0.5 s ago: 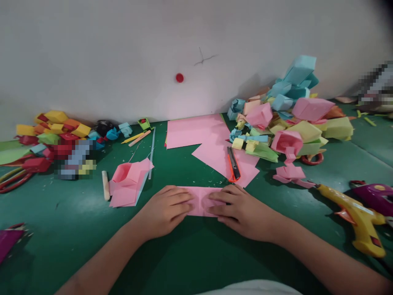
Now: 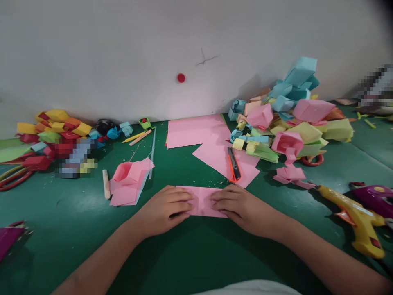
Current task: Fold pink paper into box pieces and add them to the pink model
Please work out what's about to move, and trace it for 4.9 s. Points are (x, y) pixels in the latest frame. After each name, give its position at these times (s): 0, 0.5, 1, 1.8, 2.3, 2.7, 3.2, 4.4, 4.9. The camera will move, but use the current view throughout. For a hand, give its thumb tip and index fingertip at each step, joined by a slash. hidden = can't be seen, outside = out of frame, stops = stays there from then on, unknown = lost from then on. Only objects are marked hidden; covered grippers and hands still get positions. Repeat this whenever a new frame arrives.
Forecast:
left hand: (190, 213)/(196, 210) (187, 210)/(195, 208) (185, 208)/(193, 206) (184, 208)/(193, 206) (184, 209)/(192, 207) (185, 210)/(192, 207) (185, 209)/(192, 206) (186, 206)/(194, 204) (182, 208)/(194, 205)
right hand: (225, 209)/(211, 210) (226, 209)/(215, 214) stops

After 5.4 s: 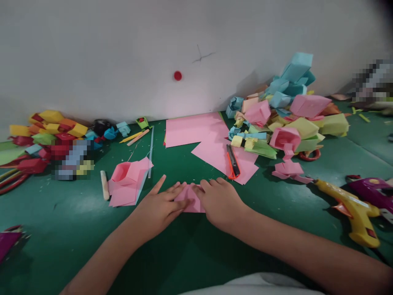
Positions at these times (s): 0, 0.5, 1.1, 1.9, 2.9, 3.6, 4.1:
pink folding paper square: (196, 199) (203, 198) (204, 201) (203, 201) (204, 192) (205, 209) (205, 210)
left hand: (182, 207)/(190, 203) (183, 207)/(192, 203) (191, 204)/(191, 209) (184, 204)/(190, 204) (186, 203)/(193, 185) (187, 206)/(197, 199) (174, 205)/(192, 205)
right hand: (207, 202)/(194, 185) (232, 194)/(215, 186) (244, 191)/(222, 191) (243, 191)/(221, 190) (224, 198)/(211, 196) (220, 215)/(211, 214) (224, 208)/(220, 207)

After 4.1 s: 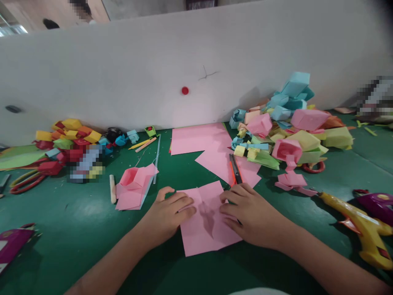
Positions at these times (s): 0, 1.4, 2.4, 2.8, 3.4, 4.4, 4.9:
pink folding paper square: (208, 218) (204, 197) (204, 196) (203, 196) (204, 197) (205, 197) (202, 194)
left hand: (178, 211)/(195, 213) (202, 222)/(204, 219) (201, 225)/(210, 217) (192, 235)/(203, 229) (191, 233)/(205, 232) (194, 227)/(200, 225) (190, 213)/(195, 213)
right hand: (226, 217)/(223, 216) (213, 210)/(208, 208) (214, 213)/(204, 208) (215, 211)/(205, 210) (219, 233)/(204, 224) (244, 205)/(226, 208) (239, 223)/(219, 214)

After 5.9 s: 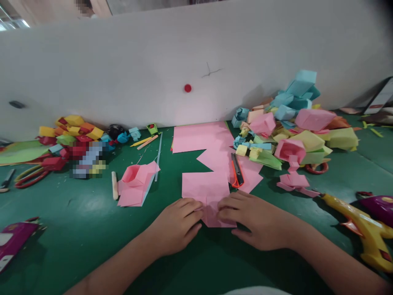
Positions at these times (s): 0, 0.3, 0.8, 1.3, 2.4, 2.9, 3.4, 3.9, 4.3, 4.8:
left hand: (198, 223)/(206, 215) (202, 230)/(207, 214) (205, 238)/(210, 221) (203, 236)/(206, 226) (202, 233)/(211, 219) (202, 234)/(210, 220) (202, 233)/(209, 220) (201, 233)/(211, 219) (199, 232)/(213, 211) (202, 246)/(214, 219)
right hand: (235, 229)/(220, 223) (234, 229)/(218, 223) (232, 223)/(218, 222) (231, 223)/(218, 221) (233, 226)/(221, 225) (234, 229)/(229, 229) (235, 231)/(227, 228) (226, 217)/(224, 222) (213, 200)/(213, 202) (214, 196)/(213, 198)

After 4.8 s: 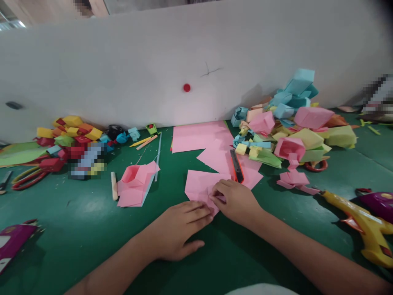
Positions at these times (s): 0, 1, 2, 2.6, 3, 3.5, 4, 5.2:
left hand: (204, 246)/(216, 218) (205, 248)/(216, 220) (195, 221)/(203, 220) (201, 226)/(207, 209) (203, 228)/(208, 211) (207, 242)/(216, 218) stops
right hand: (215, 196)/(214, 197) (225, 212)/(227, 217) (236, 197)/(229, 200) (220, 204)/(214, 198) (218, 202)/(210, 196) (215, 200)/(207, 195) (213, 197)/(207, 194) (234, 198)/(232, 203)

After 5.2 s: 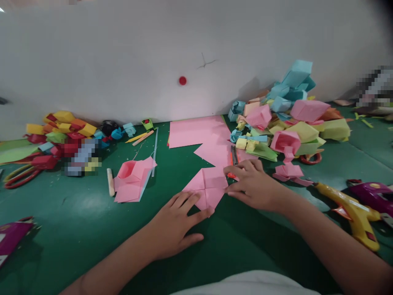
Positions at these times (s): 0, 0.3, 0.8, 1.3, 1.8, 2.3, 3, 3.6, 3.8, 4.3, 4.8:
left hand: (201, 235)/(212, 212) (202, 236)/(213, 212) (184, 216)/(193, 205) (63, 184)/(70, 179) (67, 180)/(71, 175) (70, 179)/(73, 175) (72, 179)/(74, 175) (71, 179)/(73, 175) (70, 179)/(72, 174) (68, 168)/(72, 160) (82, 165)/(83, 155)
right hand: (230, 192)/(228, 196) (233, 185)/(227, 186) (219, 217)/(206, 209) stops

